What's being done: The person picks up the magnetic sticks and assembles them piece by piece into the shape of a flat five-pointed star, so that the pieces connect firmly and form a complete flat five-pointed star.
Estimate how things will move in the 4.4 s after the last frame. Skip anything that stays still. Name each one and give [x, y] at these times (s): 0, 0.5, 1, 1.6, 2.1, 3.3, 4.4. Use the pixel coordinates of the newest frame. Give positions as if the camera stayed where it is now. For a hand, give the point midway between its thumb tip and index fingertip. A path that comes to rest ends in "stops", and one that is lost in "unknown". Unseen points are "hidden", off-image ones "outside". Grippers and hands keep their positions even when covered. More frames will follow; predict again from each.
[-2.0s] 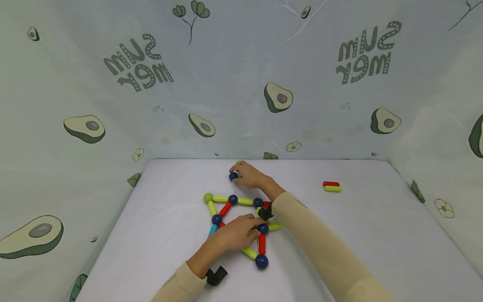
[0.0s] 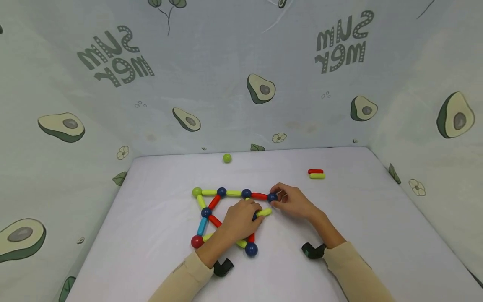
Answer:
magnetic stick and ball star assembly: [227, 215] [228, 214] [227, 214] [235, 215] [236, 211] [237, 209] [235, 204]
dark blue magnetic ball: [272, 198] [273, 201] [272, 203] [279, 225] [271, 240] [267, 241] [259, 241]
yellow-green magnetic stick: [317, 176] [317, 176] [317, 176] [317, 176] [317, 176] [292, 196] [273, 207]
left hand: [271, 216] [272, 214] [263, 207] [265, 217] [264, 219] [256, 227] [262, 218]
right hand: [280, 200] [281, 204] [281, 203] [317, 183] [331, 179] [302, 197] [279, 210]

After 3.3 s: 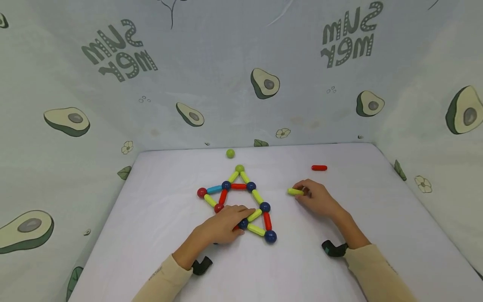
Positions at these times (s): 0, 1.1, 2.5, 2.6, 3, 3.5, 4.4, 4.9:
dark blue magnetic ball: [270, 237] [262, 237] [257, 244] stops
yellow-green magnetic stick: [296, 192] [276, 203] [272, 211] stops
red magnetic stick: [319, 168] [319, 168] [314, 174] [311, 175] [292, 181] [272, 189] [262, 190] [262, 190]
left hand: [258, 223] [265, 214] [262, 222] stops
right hand: [306, 194] [283, 206] [323, 175] [319, 177] [299, 184] [279, 191] [258, 170] [240, 158]

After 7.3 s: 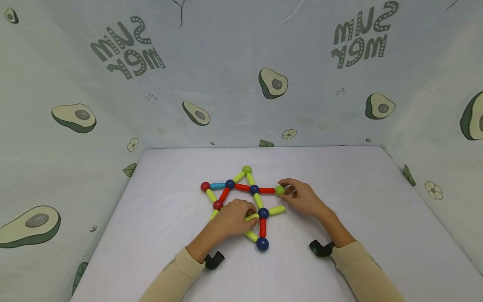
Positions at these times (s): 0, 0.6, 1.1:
left hand: [267, 218] [285, 215] [281, 210]

